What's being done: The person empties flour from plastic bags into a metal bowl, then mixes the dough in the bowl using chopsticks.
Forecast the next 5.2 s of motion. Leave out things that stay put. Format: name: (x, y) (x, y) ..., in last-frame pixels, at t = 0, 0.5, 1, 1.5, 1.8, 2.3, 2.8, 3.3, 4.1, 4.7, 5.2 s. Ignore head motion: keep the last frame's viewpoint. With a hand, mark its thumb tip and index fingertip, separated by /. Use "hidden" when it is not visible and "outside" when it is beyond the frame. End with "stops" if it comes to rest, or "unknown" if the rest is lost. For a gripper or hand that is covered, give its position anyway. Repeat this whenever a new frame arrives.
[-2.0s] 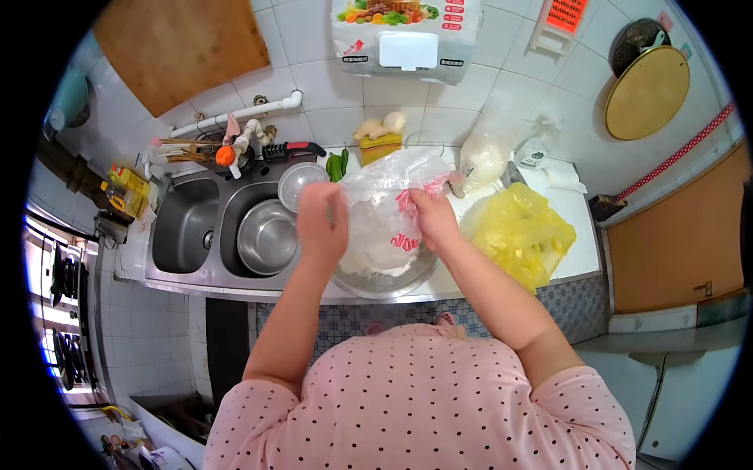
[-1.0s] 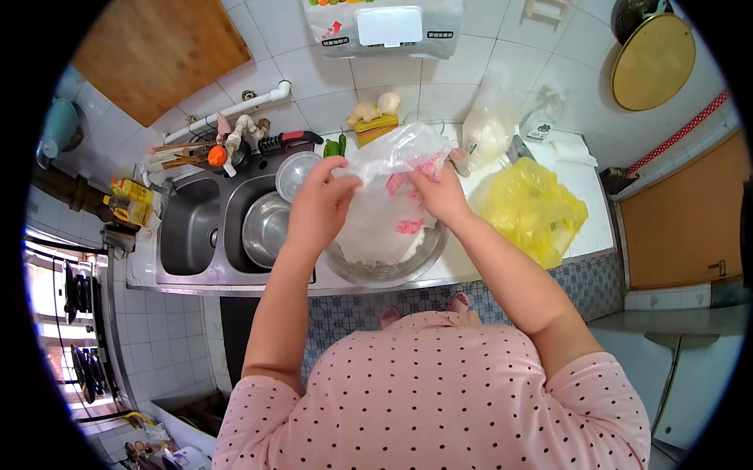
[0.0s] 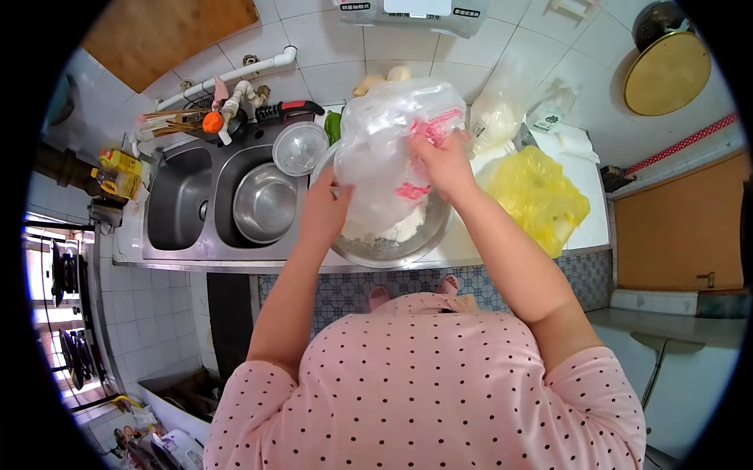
translucent plastic bag with red print: (391, 147) (393, 146) (360, 224) (367, 227) (373, 227) (369, 229) (362, 226) (347, 230) (345, 224) (370, 194) (373, 195)
left hand: (351, 189)/(339, 163) (343, 179)/(359, 189) (354, 213)/(366, 196) (352, 197)/(362, 185) (354, 219)/(347, 198) (346, 222)/(339, 200) (340, 220)/(340, 200) (325, 215)/(322, 197) (317, 213)/(315, 194) (354, 181)/(351, 163) (350, 174)/(344, 159)
right hand: (410, 140)/(408, 127) (407, 151)/(398, 144) (365, 269)/(349, 248) (424, 212)/(415, 208) (409, 197)/(413, 187) (408, 203)/(410, 188) (410, 173)/(404, 175) (396, 187)/(397, 178) (398, 180)/(404, 179) (367, 239)/(381, 183) (422, 208)/(429, 191)

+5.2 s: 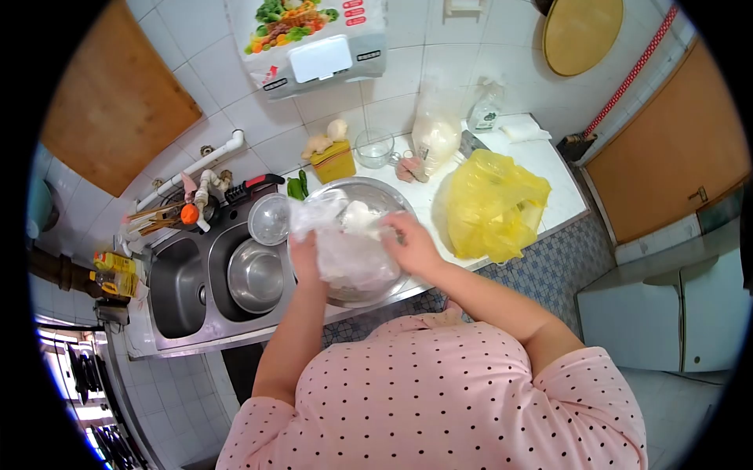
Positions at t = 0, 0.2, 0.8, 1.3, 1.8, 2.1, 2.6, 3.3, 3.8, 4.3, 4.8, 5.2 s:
translucent plastic bag with red print: (342, 243) (332, 251) (418, 223) (465, 178) (514, 151) (574, 140) (607, 159) (557, 163) hidden hidden hidden hidden
yellow plastic bag: (494, 206) (494, 206) (494, 206) (494, 206) (494, 206) (494, 206) (494, 206) (494, 206) (494, 206) (434, 235) (459, 199) (485, 165)
large metal bowl of flour: (355, 237) (358, 240) (429, 212) (452, 206) stops
left hand: (316, 230)/(309, 219) (308, 237)/(300, 225) (398, 210)/(385, 198) (446, 164)/(425, 157) (505, 177)/(518, 158) (565, 168)/(577, 143) (603, 161)/(601, 154) (595, 166)/(593, 157) (593, 170)/(593, 161) (574, 207)/(580, 184) (560, 194)/(541, 189) (553, 160)/(537, 144)
right hand: (383, 241)/(385, 225) (415, 234)/(426, 221) (484, 205)/(489, 195) (510, 205)/(505, 185) (525, 150)/(509, 134) (575, 140)/(567, 125) (611, 168)/(613, 154) (563, 170)/(564, 162) (571, 156)/(565, 145) (549, 183)/(535, 153) (575, 132)/(564, 127) (596, 118)/(589, 113)

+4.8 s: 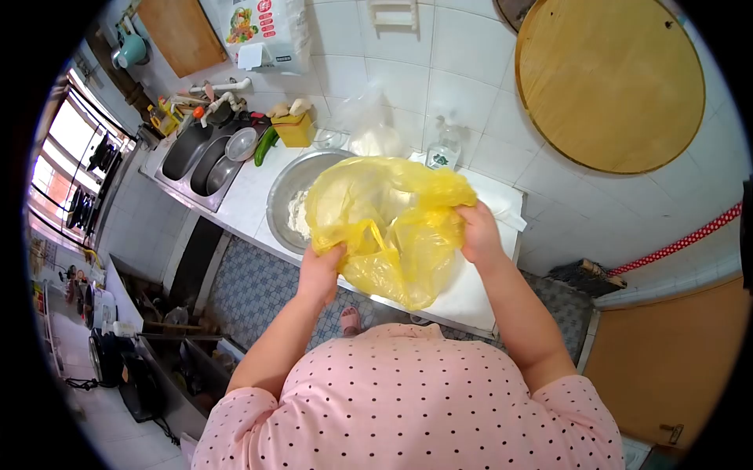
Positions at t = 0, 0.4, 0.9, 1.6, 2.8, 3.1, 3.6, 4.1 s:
yellow plastic bag: (388, 226) (446, 215) (385, 148) (355, 155) (293, 155) (289, 162) (281, 165) (285, 161)
left hand: (344, 244)/(339, 228) (371, 209)/(370, 183) (413, 241)/(397, 158) (328, 139)/(330, 119) (278, 173)/(294, 167) (272, 179)/(289, 175) (271, 181)/(288, 175) (276, 183)/(294, 176)
right hand: (455, 204)/(445, 191) (528, 213)/(521, 200) (455, 155)/(455, 132) (438, 228)/(415, 205) (277, 107)/(289, 105) (278, 118)/(291, 109) (268, 135)/(280, 109) (287, 126)/(290, 125)

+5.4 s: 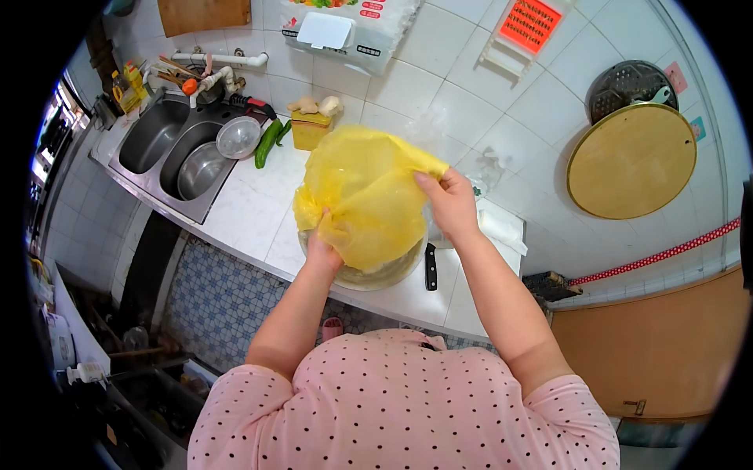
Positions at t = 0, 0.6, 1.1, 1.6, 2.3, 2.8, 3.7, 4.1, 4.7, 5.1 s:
yellow plastic bag: (366, 197) (389, 199) (390, 177) (393, 160) (355, 178) (350, 170) (361, 170) (407, 190) (551, 240) (536, 247)
left hand: (325, 207)/(341, 200) (333, 203)/(349, 197) (334, 186)/(355, 178) (339, 176)/(360, 169) (308, 183)/(327, 178) (306, 180)/(322, 175) (312, 182)/(328, 178) (342, 175)/(357, 166) (508, 268)/(522, 259) (470, 281)/(479, 271)
right hand: (413, 179)/(413, 164) (425, 198)/(431, 184) (433, 235)/(456, 194) (412, 226)/(412, 212) (392, 229)/(392, 222) (396, 218)/(402, 205) (387, 219)/(384, 214) (436, 240)/(430, 226) (571, 289)/(572, 283) (507, 277)/(515, 251)

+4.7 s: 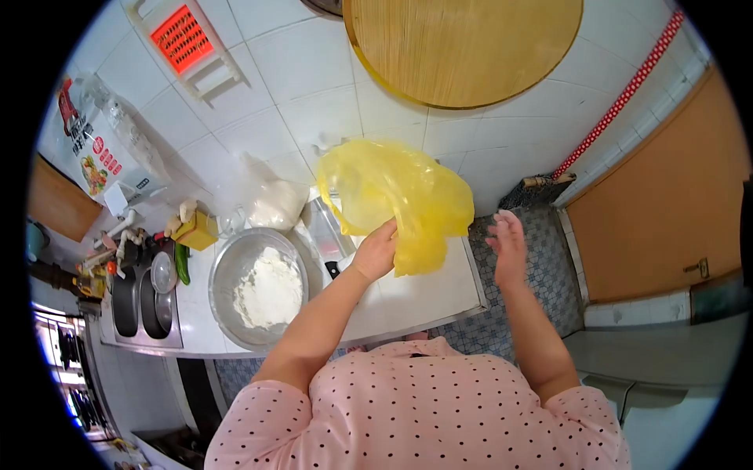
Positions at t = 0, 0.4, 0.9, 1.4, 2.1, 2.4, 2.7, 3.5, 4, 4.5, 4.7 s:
yellow plastic bag: (398, 200) (391, 219) (385, 224) (363, 236) stops
clear bag of flour: (271, 201) (271, 201) (271, 201) (262, 205) (281, 198) (287, 188) (277, 187) (287, 184) (250, 256) (211, 318) (205, 327)
left hand: (400, 248)/(410, 227) (375, 281)/(381, 264) (281, 313)/(282, 303) (212, 300)/(212, 293) (208, 318)/(208, 311) (210, 313)/(211, 306) (223, 289)/(217, 269) (248, 248)/(246, 230) (202, 267)/(237, 255) (178, 326)/(196, 312) (177, 330)/(175, 317)
right hand: (497, 224)/(500, 211) (394, 264)/(385, 230) (396, 244)/(395, 226) (240, 208)/(259, 170) (269, 173)/(274, 164) (275, 157)/(283, 144) (257, 152)/(264, 142) (263, 136)/(267, 131) (213, 202)/(211, 207) (195, 276)/(191, 279) (201, 290)/(197, 298)

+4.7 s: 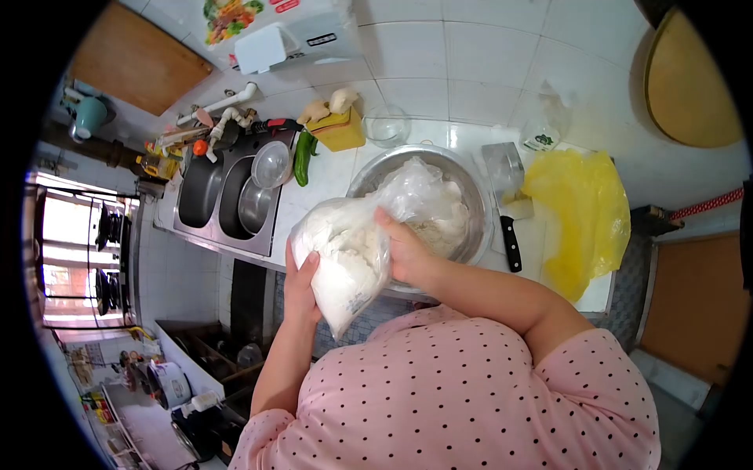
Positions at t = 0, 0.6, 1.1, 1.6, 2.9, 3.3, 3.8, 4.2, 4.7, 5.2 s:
clear bag of flour: (346, 253) (335, 252) (341, 250) (338, 246) (337, 252) (337, 258) (332, 243) (329, 205) (364, 175) (411, 164)
left hand: (316, 253)/(305, 230) (319, 252)/(291, 231) (315, 250)/(292, 228) (317, 254)/(284, 230) (312, 260)/(288, 234) (305, 273)/(292, 250) (299, 260)/(324, 245) (317, 209)/(347, 186) (352, 173)/(392, 157) (391, 159)/(431, 159)
right hand: (375, 207)/(352, 214) (379, 209)/(349, 219) (383, 214)/(347, 219) (374, 224)/(349, 227) (379, 214)/(351, 217) (378, 220)/(368, 216) (336, 221)/(347, 202) (307, 179)/(330, 135) (352, 133)/(412, 47) (421, 84)/(429, 64)

